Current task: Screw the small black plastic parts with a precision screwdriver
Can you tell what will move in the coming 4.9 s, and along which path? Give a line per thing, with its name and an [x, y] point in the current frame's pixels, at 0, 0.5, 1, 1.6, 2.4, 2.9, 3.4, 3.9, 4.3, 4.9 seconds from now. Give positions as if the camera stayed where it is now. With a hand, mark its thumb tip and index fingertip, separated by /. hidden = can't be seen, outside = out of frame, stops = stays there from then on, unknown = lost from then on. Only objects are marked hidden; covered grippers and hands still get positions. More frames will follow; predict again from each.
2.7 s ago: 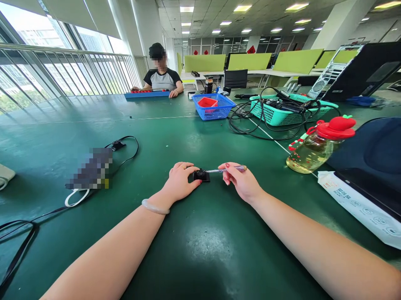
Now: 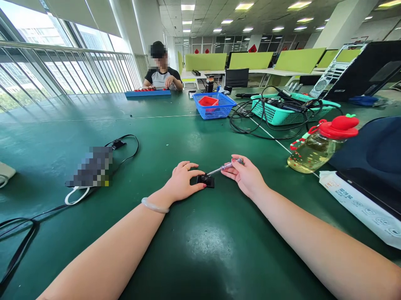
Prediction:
right hand: [231, 159]/[232, 156] [230, 155]/[233, 161] [232, 163]/[234, 157] [231, 155]/[235, 159] [232, 154]/[235, 160] [235, 152]/[238, 159] [236, 151]/[239, 158] [243, 148]/[240, 157] stops

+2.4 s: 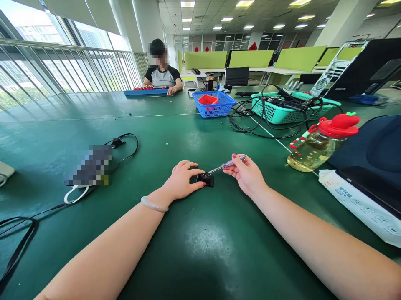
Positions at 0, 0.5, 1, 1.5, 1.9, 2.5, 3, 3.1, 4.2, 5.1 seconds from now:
precision screwdriver: [227, 164] [228, 164] [229, 164] [228, 166] [228, 166] [229, 167] [227, 165] [226, 166] [222, 183] [222, 180]
black plastic base part: [206, 180] [205, 180] [205, 180] [205, 180] [205, 180] [205, 180] [199, 174] stops
left hand: [204, 184]/[205, 174] [204, 184]/[205, 175] [204, 184]/[205, 174] [204, 183]/[205, 174] [204, 183]/[205, 175] [204, 183]/[205, 174] [200, 178]/[200, 171] stops
right hand: [231, 152]/[234, 158] [234, 151]/[238, 158] [236, 150]/[239, 157] [242, 147]/[239, 156] [241, 147]/[238, 159] [242, 147]/[237, 160] [235, 154]/[229, 161] [230, 158]/[224, 164] [216, 182]/[212, 187] [217, 181]/[213, 186]

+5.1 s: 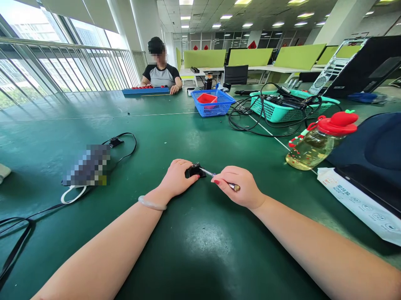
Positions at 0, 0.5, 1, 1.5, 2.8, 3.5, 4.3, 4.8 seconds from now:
precision screwdriver: [221, 179] [222, 167] [227, 166] [226, 166] [217, 181] [220, 176] [230, 175] [222, 177]
black plastic base part: [195, 172] [199, 175] [200, 176] [201, 177] [196, 172] [198, 175] [205, 178] [205, 178]
small black plastic insert: [197, 165] [194, 155] stops
left hand: [198, 176]/[196, 170] [200, 181]/[199, 171] [202, 185]/[200, 172] [202, 186]/[200, 173] [201, 181]/[197, 169] [202, 185]/[197, 173] [205, 190]/[203, 173] [205, 187]/[203, 171]
right hand: [216, 179]/[212, 185] [218, 169]/[214, 167] [222, 166]/[219, 169] [220, 165]/[218, 169] [210, 182]/[209, 183] [214, 175]/[213, 180] [225, 174]/[223, 180] [215, 177]/[214, 181]

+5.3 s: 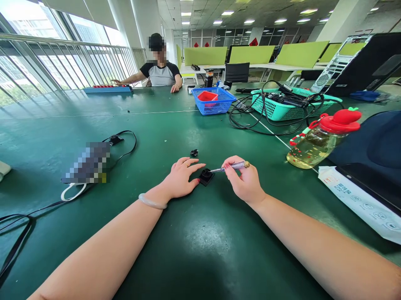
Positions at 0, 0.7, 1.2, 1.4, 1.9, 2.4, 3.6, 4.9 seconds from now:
precision screwdriver: [231, 167] [229, 169] [227, 169] [226, 170] [224, 172] [228, 166] [224, 161] [224, 157]
black plastic base part: [206, 177] [199, 175] [199, 176] [198, 175] [199, 176] [199, 175] [201, 174] [195, 173]
left hand: [198, 180]/[205, 166] [201, 184]/[203, 170] [200, 183]/[201, 172] [201, 183]/[201, 172] [202, 182]/[202, 174] [202, 182]/[203, 174] [197, 169]/[199, 164] [201, 174]/[195, 170]
right hand: [226, 165]/[223, 171] [223, 167]/[220, 172] [222, 167]/[221, 173] [221, 167]/[221, 175] [216, 171]/[217, 176] [223, 162]/[221, 168] [221, 163]/[216, 160] [234, 146]/[222, 155]

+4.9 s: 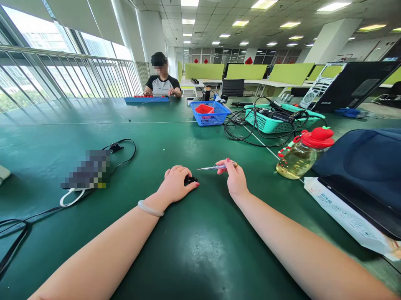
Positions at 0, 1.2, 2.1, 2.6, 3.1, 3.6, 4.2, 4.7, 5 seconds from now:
precision screwdriver: [217, 167] [221, 171] [219, 172] [218, 173] [218, 173] [217, 174] stops
black plastic base part: [190, 181] [72, 232] [70, 231] [68, 231] [66, 230] [69, 229] [69, 227] [66, 231] [67, 232]
left hand: [197, 182]/[191, 178] [70, 219]/[81, 209] [63, 229]/[74, 218] unknown
right hand: [226, 157]/[216, 165] [229, 161]/[219, 169] [223, 162]/[216, 170] [222, 163]/[215, 171] [223, 163]/[214, 171] [220, 165]/[213, 172] [218, 166]/[212, 173] stops

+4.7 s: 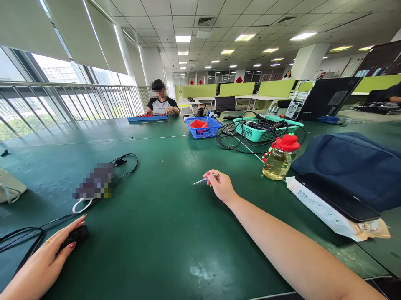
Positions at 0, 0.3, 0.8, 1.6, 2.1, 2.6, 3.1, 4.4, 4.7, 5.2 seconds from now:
precision screwdriver: [206, 179] [206, 178] [207, 176] [212, 172] [201, 190] [201, 190] [201, 195] [202, 194] [203, 191] [203, 191]
black plastic base part: [77, 236] [78, 237] [88, 221] [192, 185] stops
left hand: [73, 240]/[80, 215] [74, 242]/[80, 215] [97, 217]/[100, 201] [193, 189]/[195, 173] [192, 188]/[192, 183] [191, 187]/[192, 182] stops
right hand: [207, 171]/[203, 179] [207, 171]/[203, 179] [208, 170]/[204, 177] [210, 170]/[209, 175] [198, 187]/[198, 192] [197, 189]/[196, 194] [193, 195]/[198, 199] [195, 192]/[197, 197] [196, 189]/[198, 194] [196, 189]/[199, 195]

